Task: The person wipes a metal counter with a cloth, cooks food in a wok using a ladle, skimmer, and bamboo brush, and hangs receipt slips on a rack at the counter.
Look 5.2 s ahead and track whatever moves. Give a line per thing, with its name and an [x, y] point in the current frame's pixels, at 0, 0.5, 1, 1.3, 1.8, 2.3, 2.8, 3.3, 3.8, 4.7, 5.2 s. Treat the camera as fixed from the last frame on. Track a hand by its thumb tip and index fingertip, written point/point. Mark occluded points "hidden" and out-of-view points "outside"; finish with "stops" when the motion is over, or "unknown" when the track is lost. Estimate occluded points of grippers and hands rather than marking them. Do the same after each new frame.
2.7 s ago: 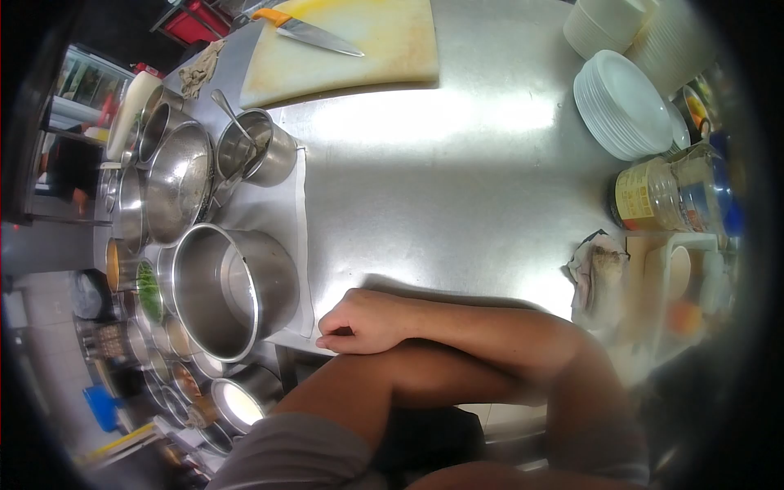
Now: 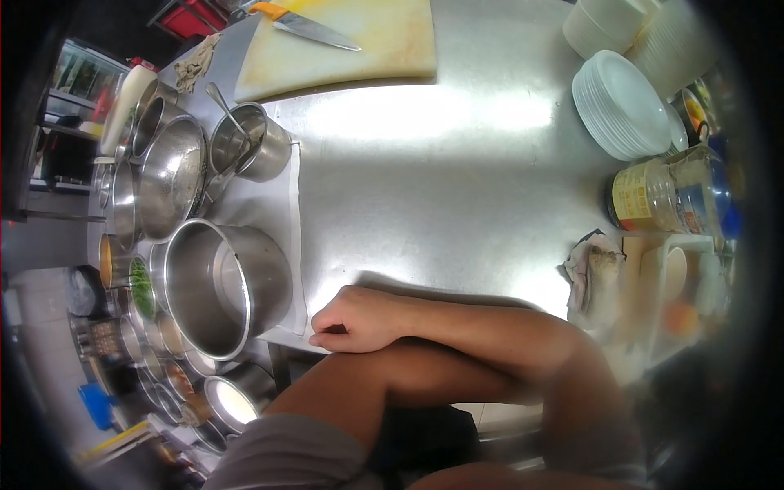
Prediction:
stained white cloth: [594, 278] [594, 278] [592, 283] [594, 269] [585, 268] [569, 221] [284, 119] [514, 161] [595, 263] [597, 277] [597, 277]
right hand: [316, 342]/[339, 339] [315, 341]/[337, 336] [581, 282]/[605, 256] [584, 289]/[616, 263] [569, 291]/[606, 264] [555, 239]/[569, 200] [295, 114]/[280, 105] [521, 194]/[516, 153] [586, 286]/[612, 252] [347, 316]/[375, 316] [350, 318]/[376, 316]

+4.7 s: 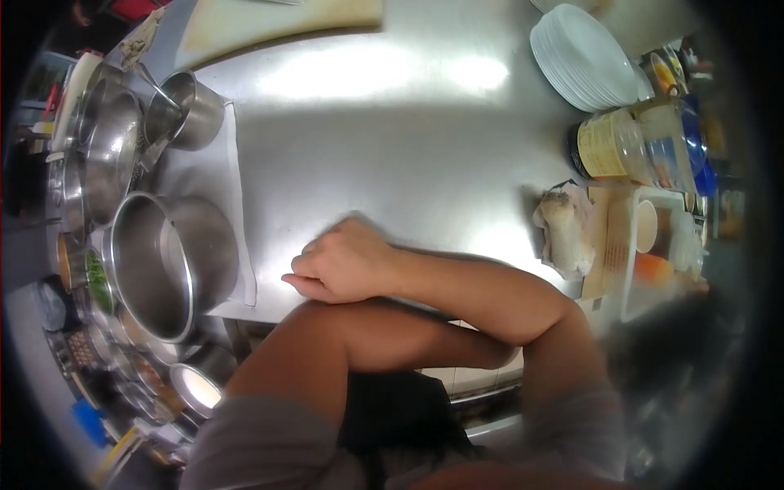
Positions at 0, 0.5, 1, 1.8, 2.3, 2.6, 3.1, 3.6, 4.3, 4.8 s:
left hand: [502, 357]/[502, 354] [502, 352]/[500, 351] [502, 346]/[500, 346] [517, 333]/[515, 337] [516, 329]/[513, 334] [513, 319]/[510, 326] [505, 323]/[511, 328] [508, 328]/[515, 335] [506, 340]/[502, 344] [508, 343]/[500, 341]

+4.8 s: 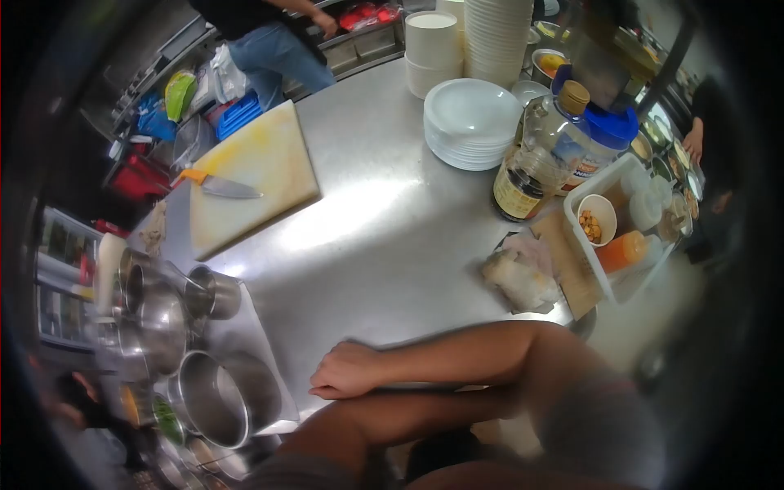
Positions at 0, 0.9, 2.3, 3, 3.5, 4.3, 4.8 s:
left hand: [538, 387]/[535, 389] [537, 382]/[536, 381] [538, 389]/[532, 387] [529, 387]/[529, 386] [523, 397]/[522, 397] [530, 393]/[534, 393] [532, 393]/[535, 394]

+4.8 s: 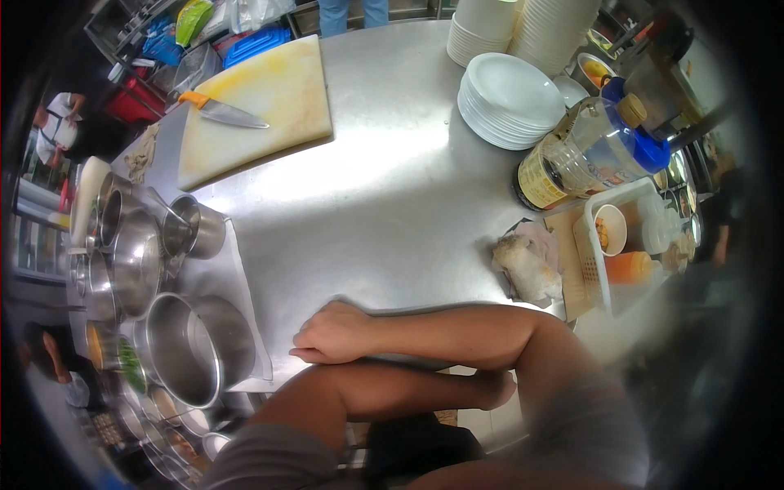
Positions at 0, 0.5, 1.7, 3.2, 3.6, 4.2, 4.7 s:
left hand: [505, 384]/[507, 385] [508, 385]/[508, 387] [501, 390]/[499, 387] [486, 394]/[491, 382] [492, 395]/[499, 382] [486, 396]/[497, 382] [487, 400]/[495, 384]

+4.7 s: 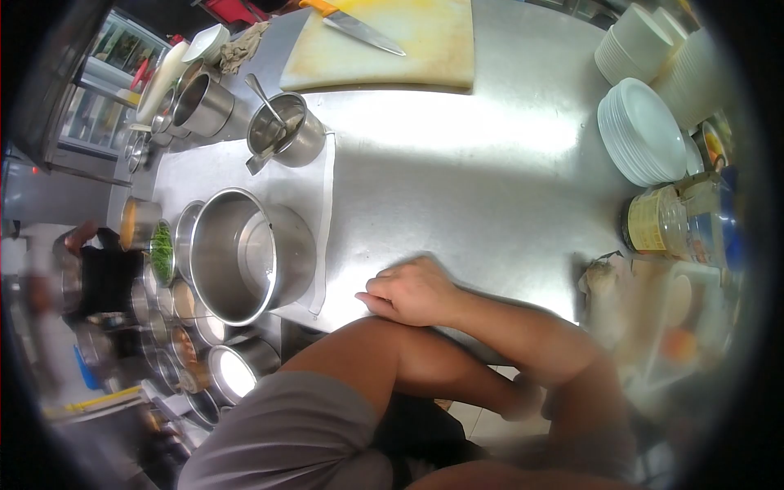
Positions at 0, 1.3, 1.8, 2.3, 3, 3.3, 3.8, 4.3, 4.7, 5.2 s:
left hand: [500, 408]/[513, 395] [500, 405]/[517, 394] [537, 397]/[535, 399] [517, 396]/[517, 393] [502, 369]/[501, 366] [446, 353]/[444, 349] [434, 395]/[426, 389] [478, 441]/[474, 430] [497, 437]/[498, 423] outside
right hand: [365, 298]/[385, 299] [366, 298]/[383, 300] [365, 298]/[389, 300] [367, 297]/[391, 298] [367, 306]/[392, 305] [354, 298]/[371, 290] [460, 426]/[461, 420] [491, 455]/[489, 450] [432, 489]/[427, 484] outside/[301, 486]

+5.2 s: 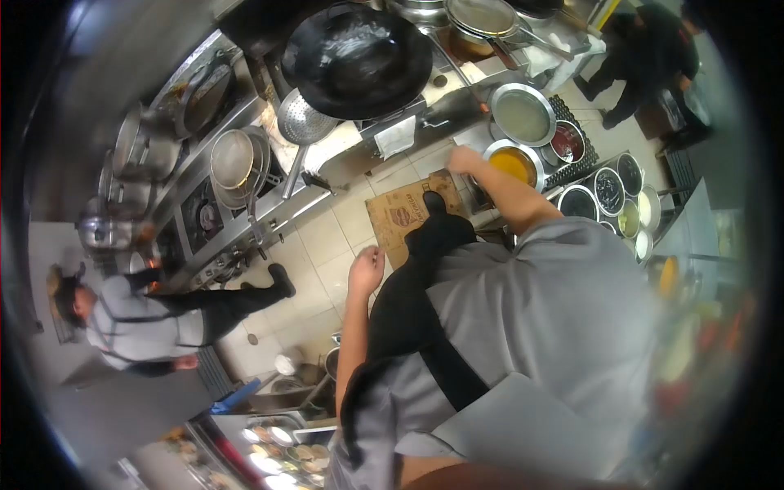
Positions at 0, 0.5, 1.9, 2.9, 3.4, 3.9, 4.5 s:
long-handled metal ladle: [452, 65] [446, 48] outside outside outside outside outside
left hand: [382, 253]/[379, 253] [409, 130]/[402, 110] [355, 50]/[350, 42] [331, 138]/[331, 147] [349, 243]/[356, 246] [341, 215]/[348, 220] [337, 219]/[343, 223]
right hand: [445, 164]/[455, 162] [472, 101]/[480, 96] outside outside outside [415, 4]/[422, 11] outside

